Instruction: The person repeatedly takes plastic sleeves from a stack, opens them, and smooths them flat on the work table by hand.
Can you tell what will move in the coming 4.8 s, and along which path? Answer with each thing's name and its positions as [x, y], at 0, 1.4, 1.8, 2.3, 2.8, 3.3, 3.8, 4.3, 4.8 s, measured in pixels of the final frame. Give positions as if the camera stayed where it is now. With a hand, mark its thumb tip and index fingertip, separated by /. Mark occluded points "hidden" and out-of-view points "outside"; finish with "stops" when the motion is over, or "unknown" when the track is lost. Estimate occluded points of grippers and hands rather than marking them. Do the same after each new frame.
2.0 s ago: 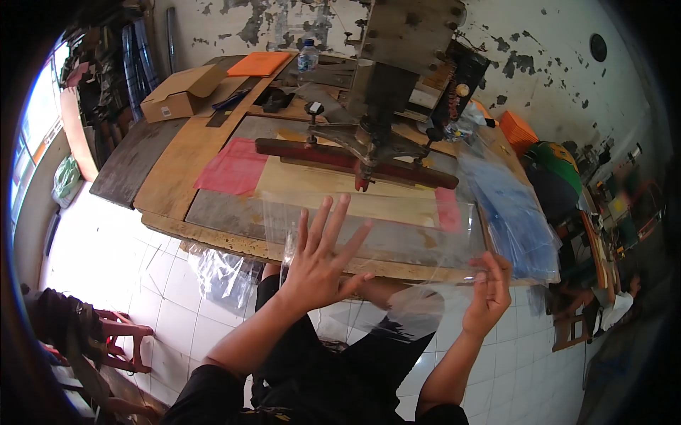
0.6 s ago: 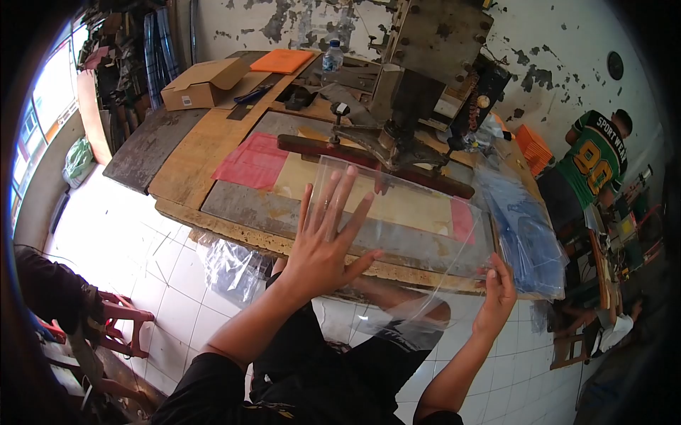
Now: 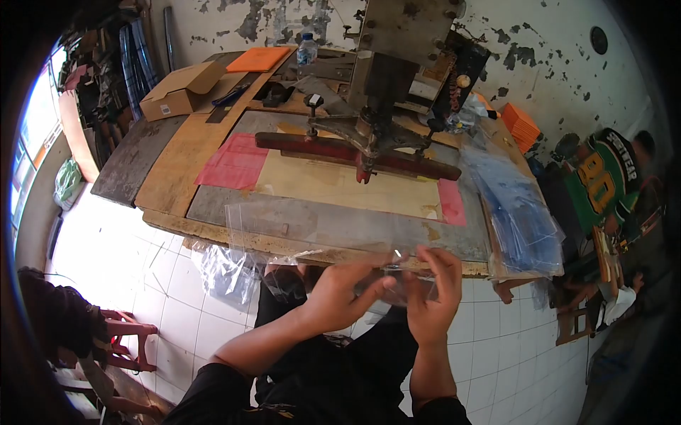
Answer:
clear plastic sleeve: [335, 244] [293, 293] [314, 283] [311, 278] [338, 311] [361, 329] [359, 332] [359, 317] [360, 312]
left hand: [388, 286]/[394, 256] [173, 209]/[191, 207] [188, 195]/[202, 195] [235, 227]/[229, 224] [331, 290]/[324, 283] [341, 293]/[342, 285] [351, 282]/[344, 271] [332, 279]/[316, 273] [334, 268]/[320, 262]
right hand: [407, 273]/[422, 251] [421, 294]/[417, 292] [465, 280]/[462, 278] [436, 318]/[434, 312] [388, 332]/[405, 282] [355, 306]/[355, 275] [359, 283]/[357, 263] [375, 258]/[376, 251] [397, 239]/[395, 240]

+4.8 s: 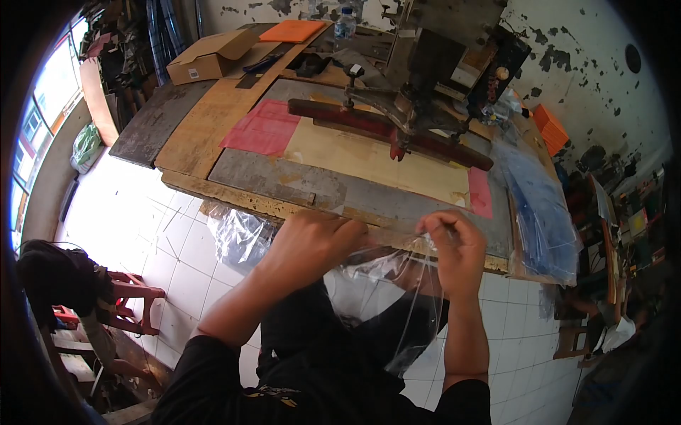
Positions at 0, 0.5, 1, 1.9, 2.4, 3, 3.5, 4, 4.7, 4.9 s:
clear plastic sleeve: [383, 292] [393, 283] [391, 263] [391, 253] [392, 251] [397, 250] [389, 243] stops
left hand: [361, 243]/[348, 236] [338, 247]/[339, 243] [347, 193]/[345, 166] [344, 191]/[342, 189] [345, 184]/[347, 190] [324, 163]/[329, 170] [298, 156]/[304, 161] [286, 151]/[294, 157] [288, 150]/[296, 156] [297, 153]/[303, 157]
right hand: [431, 220]/[427, 222] [465, 231]/[461, 232] [472, 212]/[467, 214] [471, 214]/[466, 218] [477, 217]/[471, 221] [497, 219]/[492, 219] [491, 212]/[482, 209] [478, 212]/[474, 213] [482, 209]/[478, 204] [483, 210]/[478, 206]

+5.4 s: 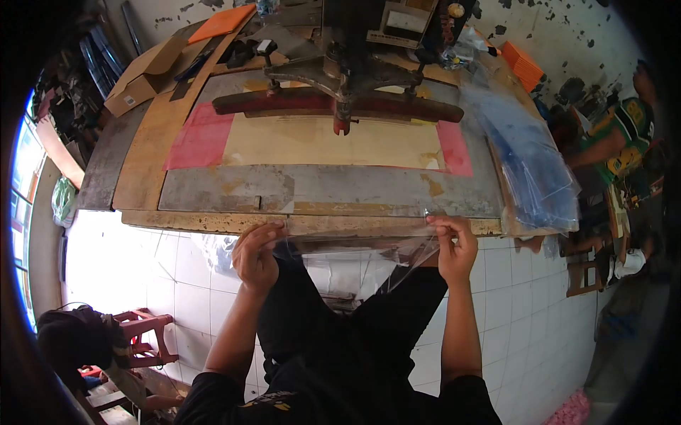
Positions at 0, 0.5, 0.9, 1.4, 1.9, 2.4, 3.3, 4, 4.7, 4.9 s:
clear plastic sleeve: [356, 255] [357, 238] [352, 243] [355, 231] [351, 196] [348, 183] [346, 179] [341, 181] [346, 185] [351, 190]
left hand: [265, 232]/[271, 233] [264, 229]/[267, 230] [253, 178]/[259, 182] [271, 146]/[263, 136] [276, 138]/[278, 132] stops
right hand: [437, 222]/[436, 221] [440, 224]/[440, 219] [464, 173]/[459, 179] [418, 143]/[423, 145] [406, 135]/[409, 133] [416, 143]/[409, 133] [417, 138]/[409, 128] [416, 137]/[415, 133] [416, 132]/[407, 121] [416, 139]/[409, 131]

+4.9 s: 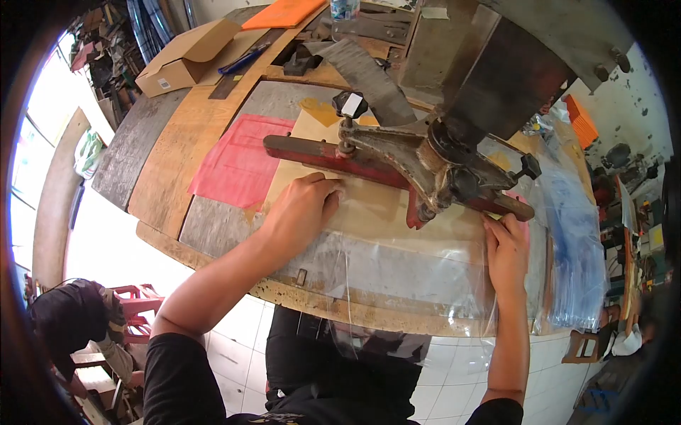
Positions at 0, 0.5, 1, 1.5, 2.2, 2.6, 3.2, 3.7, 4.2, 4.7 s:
left hand: [333, 196]/[339, 185] [335, 197]/[339, 184] [338, 196]/[338, 187] [312, 246]/[322, 228] [294, 302]/[285, 282] stops
right hand: [488, 231]/[484, 219] [489, 229]/[485, 216] [490, 228]/[488, 218] [506, 273]/[502, 264] [519, 292]/[514, 282] [517, 290]/[513, 282] [520, 291]/[514, 284] [523, 299]/[515, 295] [522, 298]/[514, 294] [519, 281]/[516, 269]

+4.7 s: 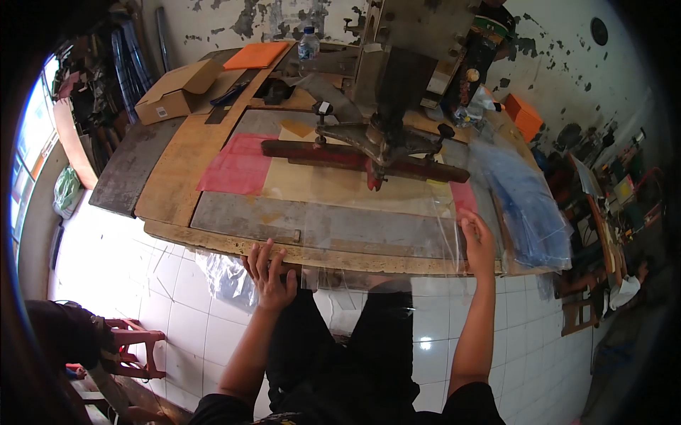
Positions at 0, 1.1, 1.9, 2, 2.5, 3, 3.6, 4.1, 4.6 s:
clear plastic sleeve: [383, 246] [384, 264] [373, 261] [374, 274] [354, 338] [367, 341] [358, 349] [381, 325] [383, 316]
left hand: [292, 269]/[281, 250] [316, 217]/[310, 217] [295, 217]/[309, 217] [265, 242]/[309, 248] [378, 316]/[384, 272] [385, 359]/[385, 307] [376, 334]/[380, 320] [375, 327]/[377, 315] [356, 338]/[356, 313]
right hand: [465, 218]/[462, 213] [464, 229]/[462, 220] [450, 234]/[450, 225] [454, 243]/[455, 232] [406, 318]/[395, 308] [397, 328]/[399, 311] [410, 328]/[407, 320] [401, 318]/[405, 301] [417, 298]/[422, 282]

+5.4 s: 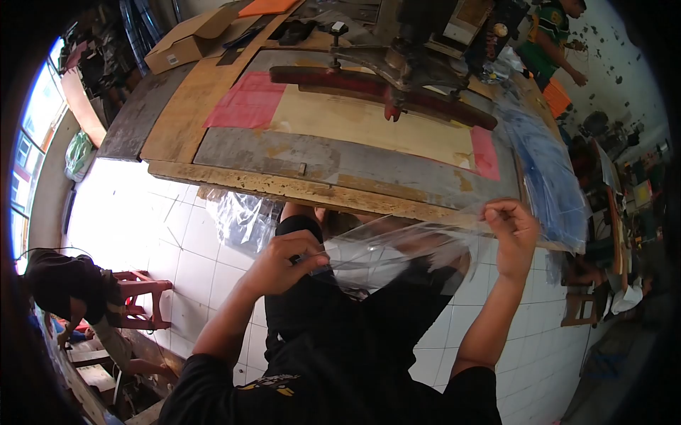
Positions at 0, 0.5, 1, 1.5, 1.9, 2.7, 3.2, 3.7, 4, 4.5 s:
clear plastic sleeve: [399, 257] [387, 264] [385, 260] [384, 254] [376, 257] [373, 287] [455, 303] [482, 313] [477, 328] [454, 322]
left hand: [323, 261]/[320, 259] [304, 280]/[304, 269] [336, 283]/[337, 270] [370, 245]/[366, 237] [359, 251]/[353, 245] [394, 285]/[410, 269] [408, 365]/[434, 319] [402, 364]/[425, 334] [417, 290]/[425, 241] [366, 288]/[386, 295]
right hand: [489, 211]/[489, 207] [463, 223]/[465, 218] [437, 232]/[441, 218] [410, 245]/[420, 221] [406, 241]/[414, 229] [395, 289]/[424, 247] [522, 258]/[529, 241] [548, 280]/[555, 259] [564, 316]/[569, 298] [575, 276]/[577, 263]

